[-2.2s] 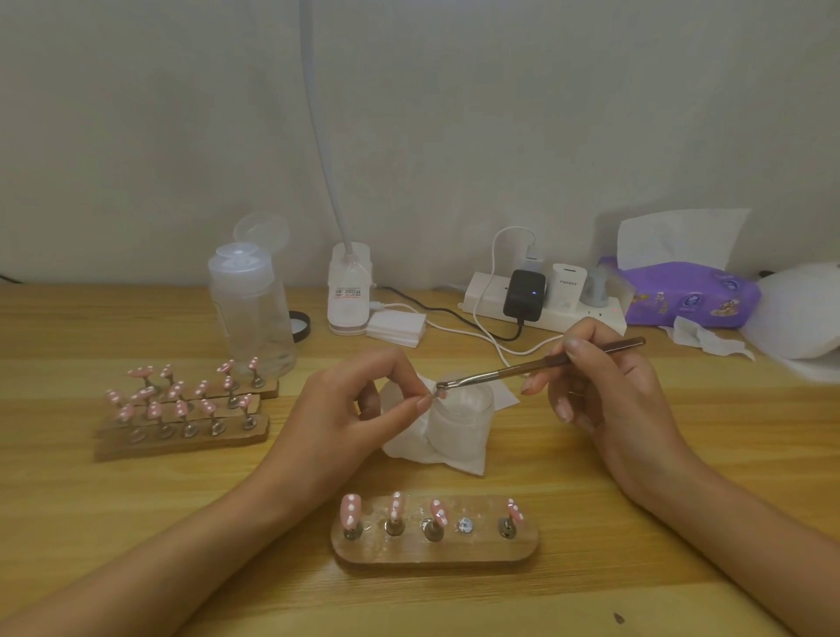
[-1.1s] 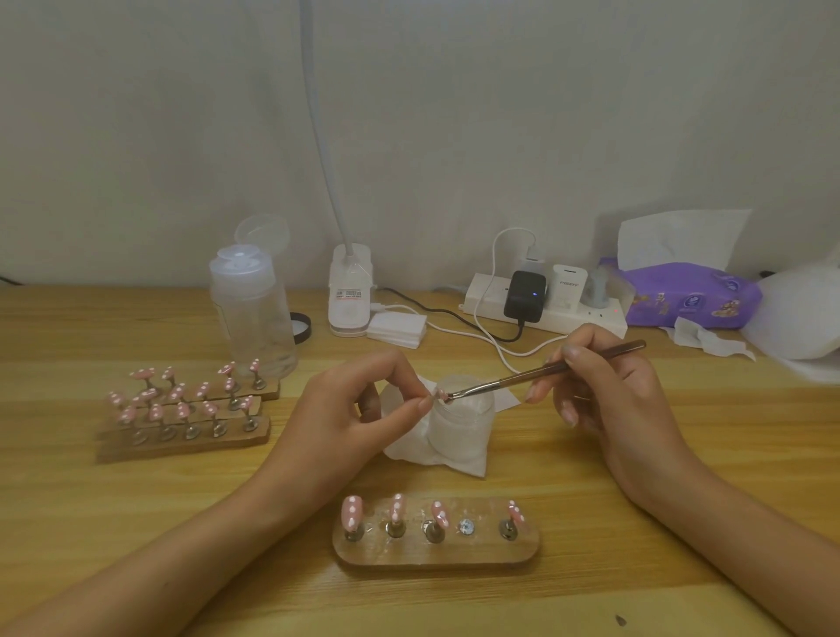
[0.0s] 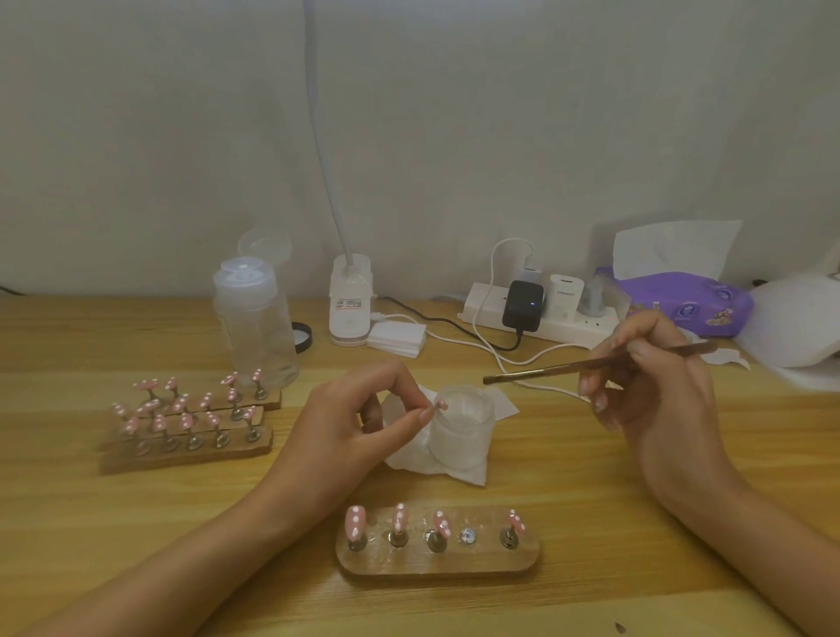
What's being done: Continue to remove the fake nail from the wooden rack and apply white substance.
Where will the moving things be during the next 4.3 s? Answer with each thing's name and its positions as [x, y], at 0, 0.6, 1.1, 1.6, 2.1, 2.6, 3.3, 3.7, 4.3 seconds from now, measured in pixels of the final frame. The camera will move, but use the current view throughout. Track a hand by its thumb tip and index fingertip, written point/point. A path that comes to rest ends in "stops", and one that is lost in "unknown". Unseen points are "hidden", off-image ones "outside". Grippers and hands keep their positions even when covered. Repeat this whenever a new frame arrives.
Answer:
brown-handled nail brush: [598, 364] [598, 375] [570, 368] [566, 370] [569, 368] [576, 362] [522, 364] [552, 347] [551, 374]
pink dotted fake nail on metal stand: [438, 406] [414, 374] [483, 445] [496, 541] [472, 519] [471, 523] stops
pink dotted fake nail on metal stand: [512, 529] [512, 529] [512, 529] [512, 529] [512, 529] [472, 458] [422, 371] [428, 389] [428, 387]
left hand: [434, 412]/[426, 414] [410, 379]/[412, 375] [489, 459]/[491, 454] [510, 560]/[507, 543] [521, 530]/[502, 497] [500, 551]/[514, 556] [432, 381]/[425, 374] [428, 401]/[438, 384] [418, 397]/[432, 384]
right hand: [623, 345]/[613, 357] [622, 354]/[619, 353] [614, 339]/[613, 352] [611, 337]/[604, 349] [613, 333]/[610, 353] [611, 325]/[614, 353] [501, 344]/[521, 368] [551, 308]/[568, 341] [570, 343]/[574, 369]

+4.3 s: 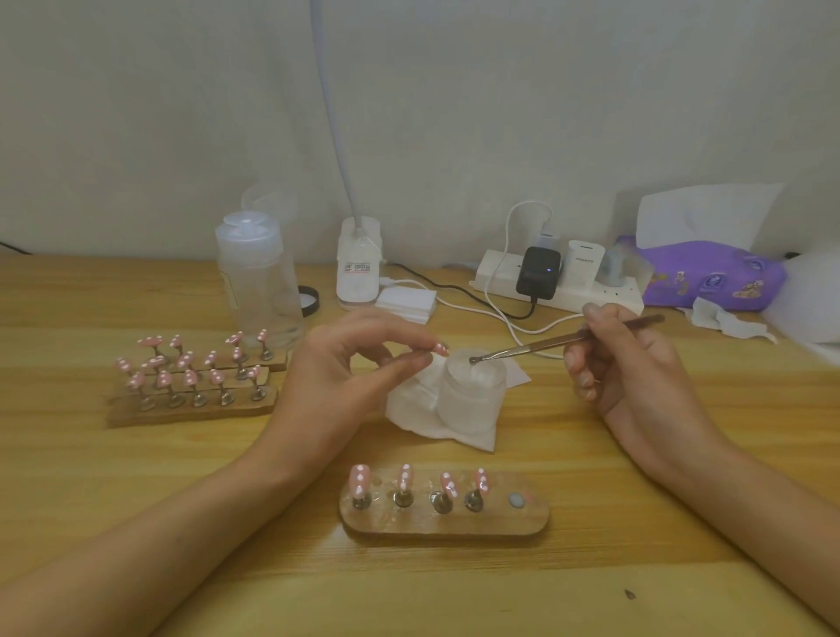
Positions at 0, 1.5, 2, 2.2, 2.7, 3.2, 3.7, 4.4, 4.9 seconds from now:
pink dotted fake nail on metal stand: [437, 349] [448, 370] stops
left hand: [427, 359]/[441, 346] [438, 378]/[432, 375] stops
right hand: [589, 307]/[592, 334] [581, 307]/[592, 339] [576, 305]/[588, 338] [576, 303]/[588, 339] [573, 301]/[582, 341] [578, 298]/[581, 339] [577, 298]/[583, 337] [587, 297]/[589, 335] [587, 297]/[591, 331]

